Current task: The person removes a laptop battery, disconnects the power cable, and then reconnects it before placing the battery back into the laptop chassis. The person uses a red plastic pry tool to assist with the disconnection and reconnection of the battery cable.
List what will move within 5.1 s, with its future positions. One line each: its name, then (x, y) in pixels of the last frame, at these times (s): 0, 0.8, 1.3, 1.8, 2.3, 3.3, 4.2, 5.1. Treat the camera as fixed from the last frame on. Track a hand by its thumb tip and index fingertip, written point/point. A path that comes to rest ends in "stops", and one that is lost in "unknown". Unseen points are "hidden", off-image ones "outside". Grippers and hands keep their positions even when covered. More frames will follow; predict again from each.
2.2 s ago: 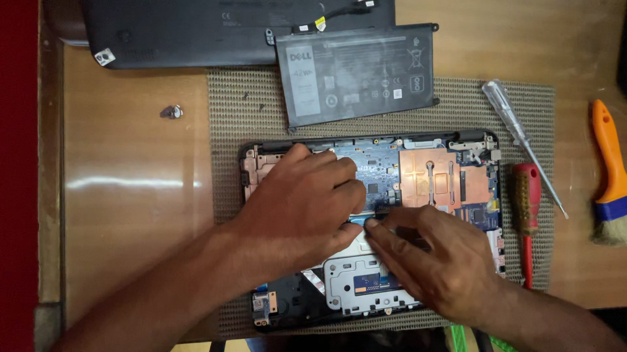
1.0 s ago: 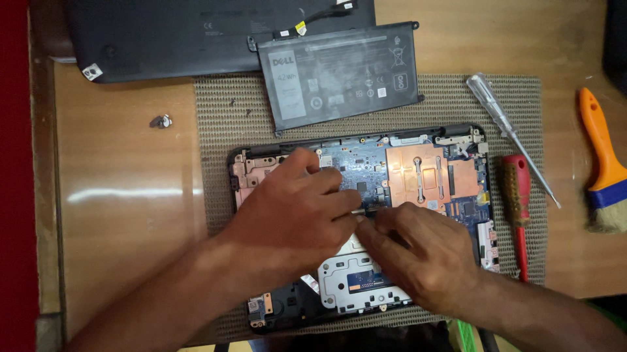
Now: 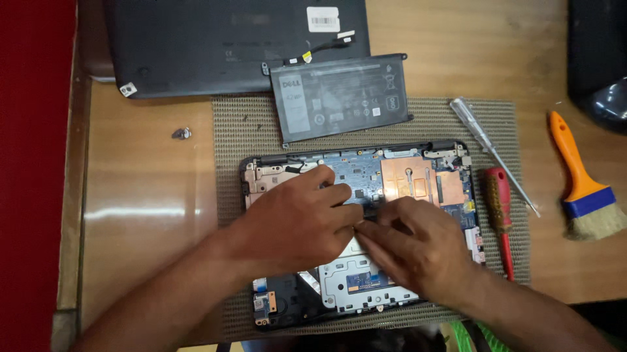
black Dell laptop battery: (340, 99) (340, 99) (346, 93) (348, 67) (316, 162) (352, 230) (296, 139) (306, 152)
left hand: (346, 205)/(323, 236) (339, 156)/(333, 147) (301, 108)/(262, 71) (290, 71)/(253, 37) (244, 205)/(194, 157) (288, 277)/(232, 216) (246, 160)/(227, 131) (440, 259)/(444, 230)
right hand: (358, 235)/(361, 222) (480, 164)/(474, 147) (524, 149)/(527, 141) (456, 199)/(464, 188) (446, 206)/(454, 202) (496, 240)/(494, 227) (481, 248)/(477, 237) (481, 246)/(472, 238)

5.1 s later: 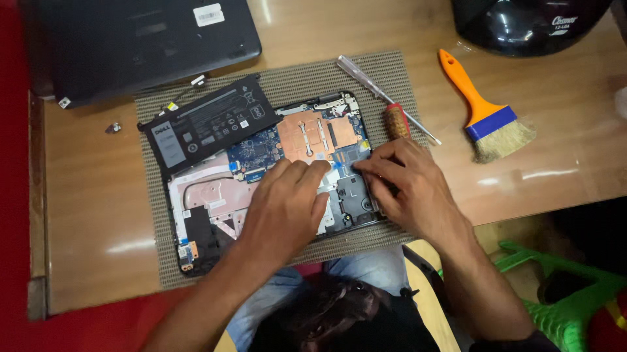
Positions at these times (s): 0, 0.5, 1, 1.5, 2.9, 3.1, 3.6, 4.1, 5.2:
left hand: (327, 190)/(329, 166) (321, 197)/(332, 171) (327, 172)/(336, 165) (330, 175)/(337, 171) (332, 170)/(333, 180) (330, 175)/(334, 182) (329, 181)/(339, 173) (334, 179)/(340, 175) (337, 175)/(340, 179)
right hand: (365, 175)/(356, 169) (337, 177)/(334, 170) (343, 168)/(341, 158) (378, 180)/(353, 170) (376, 172)/(352, 168) (375, 174)/(352, 169) (382, 178)/(352, 169) (376, 174)/(350, 169) (374, 174)/(350, 168)

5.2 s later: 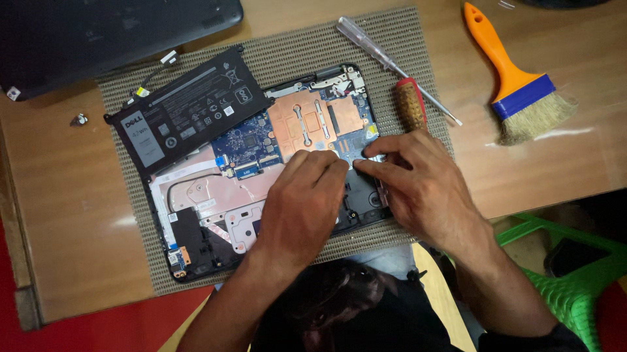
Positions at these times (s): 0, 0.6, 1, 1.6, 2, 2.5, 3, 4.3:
left hand: (340, 171)/(344, 175) (338, 168)/(343, 171) (341, 166)/(345, 155) (340, 168)/(341, 165) (340, 168)/(340, 166) (336, 166)/(339, 167) (332, 192)/(331, 165) (237, 196)/(233, 166)

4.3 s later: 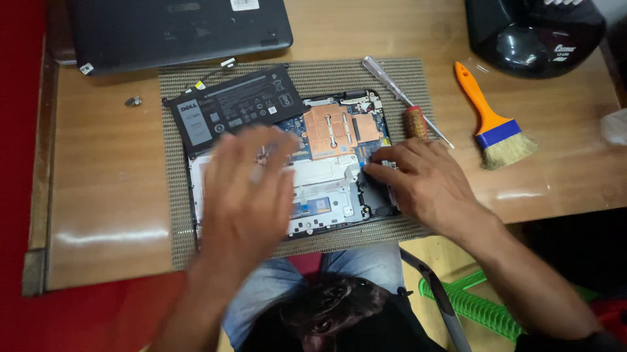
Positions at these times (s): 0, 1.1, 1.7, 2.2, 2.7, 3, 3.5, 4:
black Dell laptop battery: (238, 110) (236, 102) (307, 174) (304, 193) (304, 198) (305, 198) (303, 191) (296, 193)
left hand: (287, 168)/(295, 139) (251, 141)/(245, 57) (313, 216)/(337, 142) (303, 211)/(312, 148) (291, 193)/(310, 150) (292, 183)/(311, 141) (289, 172)/(311, 121) (285, 173)/(302, 136)
right hand: (389, 179)/(367, 166) (442, 184)/(422, 165) (359, 167)/(344, 125) (347, 185)/(338, 152) (347, 193)/(339, 155) (349, 192)/(339, 154) (347, 180)/(337, 145) (342, 185)/(332, 151)

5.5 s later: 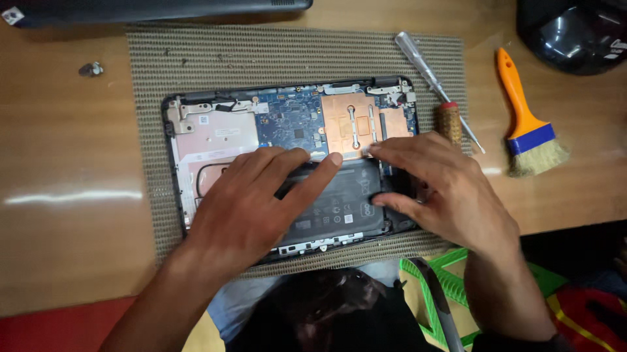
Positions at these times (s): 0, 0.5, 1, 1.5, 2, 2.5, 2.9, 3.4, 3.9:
left hand: (291, 175)/(333, 162) (294, 176)/(333, 162) (293, 172)/(329, 156) (296, 167)/(325, 154) (279, 170)/(315, 147) (281, 156)/(292, 147) (282, 156)/(293, 150) (283, 158)/(295, 151) (283, 161)/(296, 151)
right hand: (371, 208)/(371, 153) (377, 219)/(371, 167) (377, 221)/(373, 164) (373, 227)/(370, 164) (374, 231)/(370, 166) (373, 228)/(369, 165) (375, 227)/(379, 184) (375, 250)/(375, 235) (375, 218)/(378, 169)

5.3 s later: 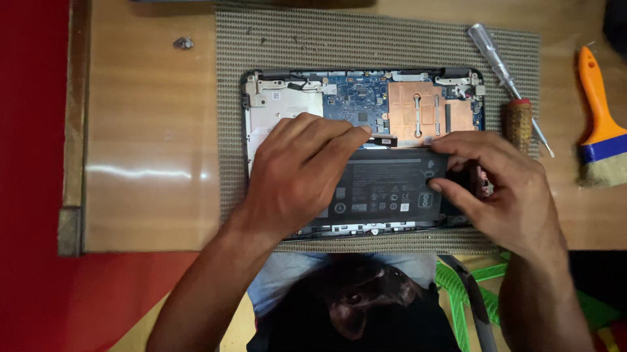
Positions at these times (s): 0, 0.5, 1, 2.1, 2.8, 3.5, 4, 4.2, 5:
black Dell laptop battery: (370, 188) (370, 187) (381, 181) (412, 186) (380, 197) (378, 197) (373, 195) (375, 196) (375, 190)
left hand: (350, 138)/(365, 135) (349, 139)/(368, 135) (343, 130)/(363, 115) (383, 157)/(406, 114) (366, 170)/(385, 132) (360, 164)/(374, 129) (355, 167)/(370, 130) (358, 166)/(373, 129) (360, 166)/(364, 142)
right hand: (431, 188)/(437, 148) (436, 172)/(439, 148) (457, 145)/(461, 131) (490, 138)/(499, 120) (447, 161)/(443, 149) (431, 187)/(434, 165) (425, 190)/(439, 166) (436, 192)/(448, 153) (438, 171)/(446, 136)

